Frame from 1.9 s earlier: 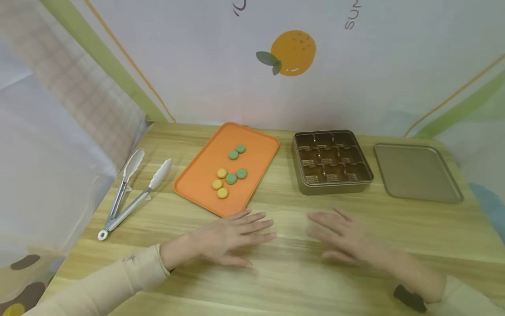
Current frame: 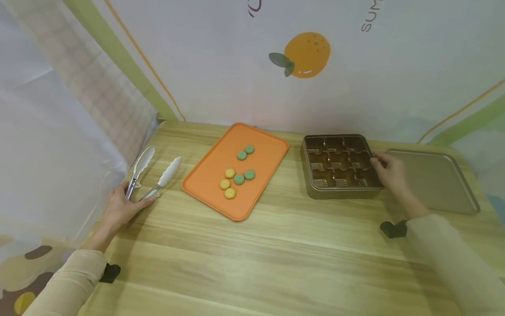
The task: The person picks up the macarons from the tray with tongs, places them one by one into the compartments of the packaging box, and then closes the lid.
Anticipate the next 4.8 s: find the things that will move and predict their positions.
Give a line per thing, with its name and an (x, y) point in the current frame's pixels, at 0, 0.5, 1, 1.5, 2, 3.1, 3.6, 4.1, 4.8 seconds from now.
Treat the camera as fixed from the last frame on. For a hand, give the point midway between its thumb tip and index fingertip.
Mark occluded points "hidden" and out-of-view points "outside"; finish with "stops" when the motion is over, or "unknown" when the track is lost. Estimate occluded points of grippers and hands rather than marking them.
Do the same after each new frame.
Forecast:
metal tongs with white tips: (142, 189) (143, 189) (145, 187) (170, 197) (177, 209) (181, 211) (184, 211) (185, 209) (236, 188)
yellow macaron: (230, 193) (230, 193) (230, 193) (230, 193) (230, 193) (230, 193) (231, 193) (233, 191) (281, 172)
left hand: (134, 191) (138, 190) (143, 190) (165, 199) (176, 211) (182, 212) (185, 212) (186, 210) (235, 191)

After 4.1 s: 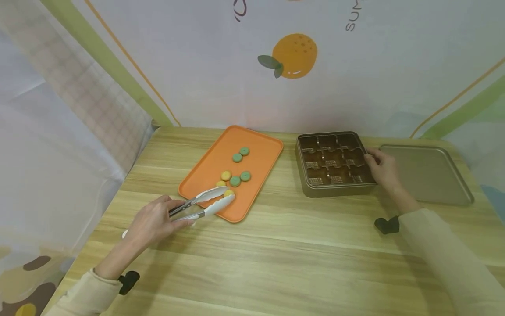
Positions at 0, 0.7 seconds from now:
metal tongs with white tips: (181, 212) (230, 189)
yellow macaron: (229, 193) (275, 172)
left hand: (183, 214) (230, 192)

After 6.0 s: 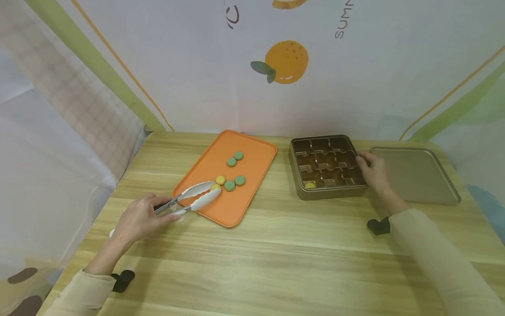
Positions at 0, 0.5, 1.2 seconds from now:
metal tongs with white tips: (170, 208) (191, 197) (256, 178)
yellow macaron: (215, 187) (234, 175) (301, 161)
left hand: (171, 208) (189, 200) (256, 179)

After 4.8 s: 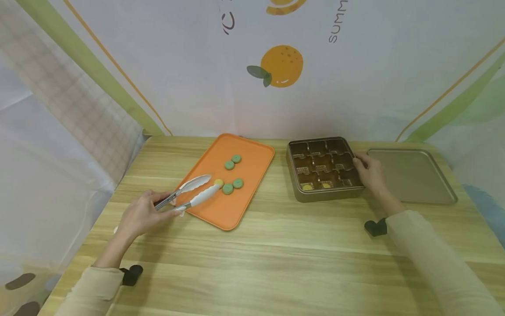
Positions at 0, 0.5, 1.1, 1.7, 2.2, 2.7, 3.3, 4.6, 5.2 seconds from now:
metal tongs with white tips: (173, 204) (174, 203) (177, 201) (177, 201) (189, 191) (245, 179) (298, 177) (312, 177) (309, 178)
yellow macaron: (219, 183) (219, 183) (220, 182) (219, 179) (232, 168) (289, 161) (341, 166) (351, 175) (349, 179)
left hand: (172, 204) (173, 203) (176, 200) (175, 200) (188, 192) (243, 180) (294, 178) (311, 178) (305, 180)

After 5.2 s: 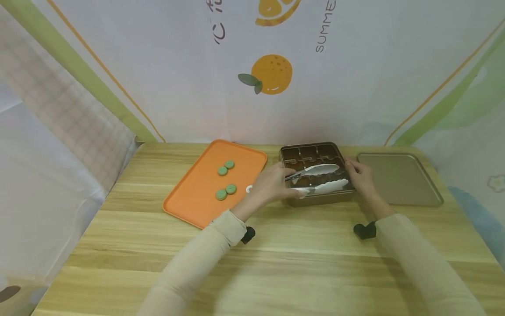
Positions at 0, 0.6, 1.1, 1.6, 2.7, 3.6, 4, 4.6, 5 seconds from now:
metal tongs with white tips: (300, 183) (256, 194) (219, 203) (197, 209) (179, 213) (180, 212) (180, 213) (200, 197) (233, 181)
green macaron: (221, 194) (221, 194) (221, 194) (221, 194) (221, 194) (222, 191) (222, 190) (242, 174) (274, 161)
left hand: (297, 185) (254, 196) (219, 206) (197, 211) (178, 215) (180, 214) (180, 214) (201, 197) (233, 181)

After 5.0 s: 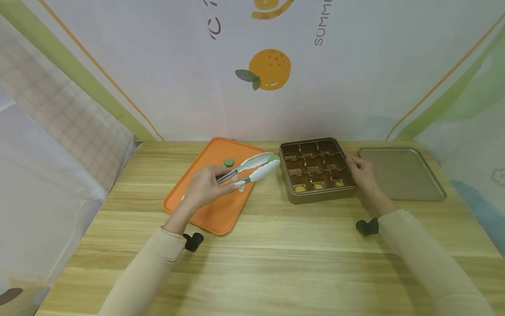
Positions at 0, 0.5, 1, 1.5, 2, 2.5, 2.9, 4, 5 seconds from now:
metal tongs with white tips: (232, 180) (258, 173) (262, 170) (264, 168) (260, 172) (226, 189) (200, 199) (191, 205) (197, 198)
green macaron: (274, 158) (297, 160) (299, 161) (297, 165) (296, 169) stops
green macaron: (231, 187) (231, 187) (231, 187) (231, 187) (231, 187) (231, 187) (231, 187) (231, 186) (237, 174)
left hand: (232, 179) (258, 177) (262, 176) (262, 176) (261, 176) (225, 190) (199, 201) (191, 206) (198, 198)

